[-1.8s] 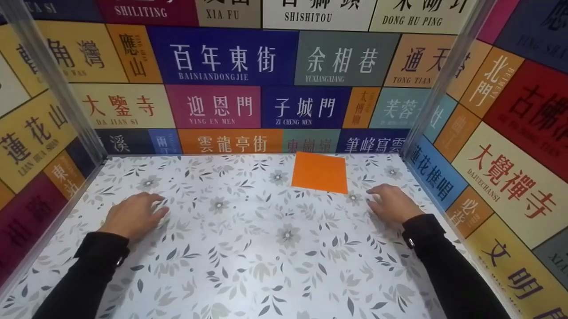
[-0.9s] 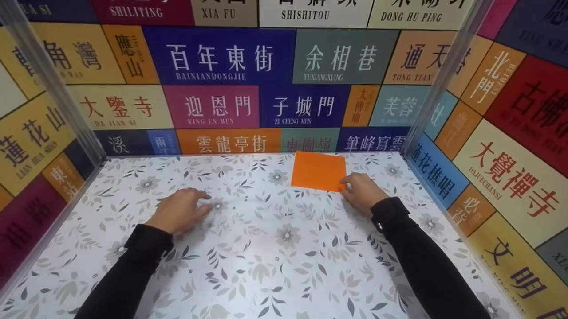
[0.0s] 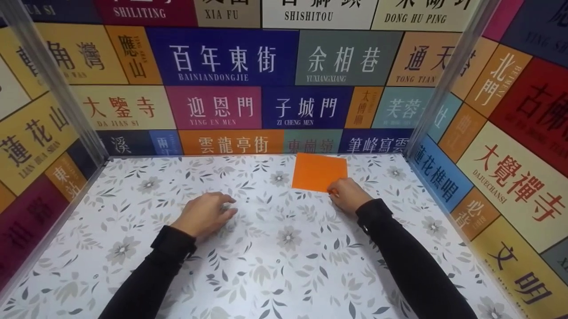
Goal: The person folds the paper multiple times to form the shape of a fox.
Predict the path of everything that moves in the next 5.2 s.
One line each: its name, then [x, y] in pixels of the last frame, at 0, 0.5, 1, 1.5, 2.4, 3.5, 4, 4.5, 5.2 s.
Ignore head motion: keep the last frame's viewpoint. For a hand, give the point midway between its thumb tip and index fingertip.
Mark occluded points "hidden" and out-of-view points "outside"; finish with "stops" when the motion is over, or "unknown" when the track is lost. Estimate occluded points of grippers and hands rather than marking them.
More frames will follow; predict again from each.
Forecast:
orange origami paper: [320, 173] [314, 177] [303, 185] [291, 193] [276, 212] [278, 226] [278, 229] [277, 227] [273, 220]
left hand: [241, 203] [248, 200] [251, 197] [261, 198] [265, 207] [268, 218] [269, 223] [268, 222] [261, 218]
right hand: [335, 190] [330, 193] [321, 199] [315, 206] [304, 221] [302, 228] [302, 229] [300, 227] [291, 240]

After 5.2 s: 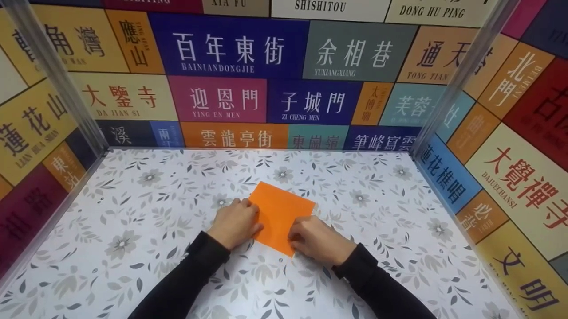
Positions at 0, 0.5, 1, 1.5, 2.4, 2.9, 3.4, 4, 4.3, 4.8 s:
left hand: [264, 215] [264, 216] [260, 207] [261, 190] [264, 184] [265, 184] [266, 184] [270, 182] [269, 180] [271, 177]

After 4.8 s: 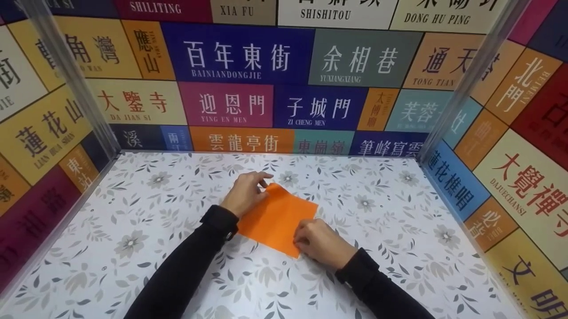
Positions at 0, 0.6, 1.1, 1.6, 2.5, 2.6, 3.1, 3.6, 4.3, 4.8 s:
orange origami paper: [279, 220] [279, 219] [280, 222] [285, 224] stops
left hand: [276, 181] [278, 182] [282, 195] [286, 210] [288, 226] [288, 226] [289, 231] [289, 233] [289, 238] [290, 241]

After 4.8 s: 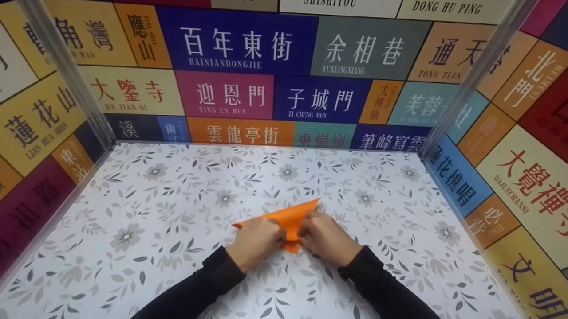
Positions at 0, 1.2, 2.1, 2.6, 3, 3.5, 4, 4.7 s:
right hand: [306, 235] [304, 237] [303, 237] [303, 239] [303, 238] [304, 239] [303, 239] [307, 209]

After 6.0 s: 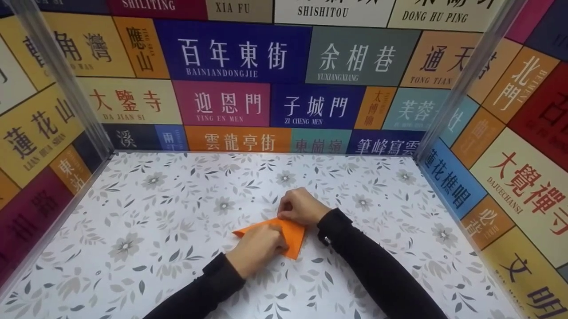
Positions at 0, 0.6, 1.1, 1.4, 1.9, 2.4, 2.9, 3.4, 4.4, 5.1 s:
left hand: [290, 244] [290, 245] [291, 244] [290, 244] [291, 245] [291, 245] [289, 245] [292, 245] [289, 244] [285, 229]
right hand: [284, 212] [292, 207] [297, 205] [304, 202] [316, 198] [321, 196] [322, 197] [312, 204] [301, 229] [304, 231]

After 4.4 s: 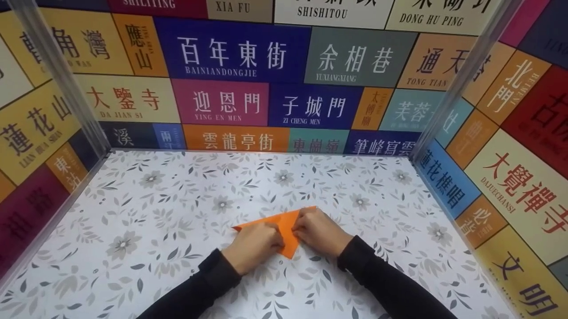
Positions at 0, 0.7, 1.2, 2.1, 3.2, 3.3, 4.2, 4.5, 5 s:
left hand: [287, 242] [283, 228] [292, 213] [291, 213] [281, 215] [280, 215] [257, 218] [252, 218] [242, 219]

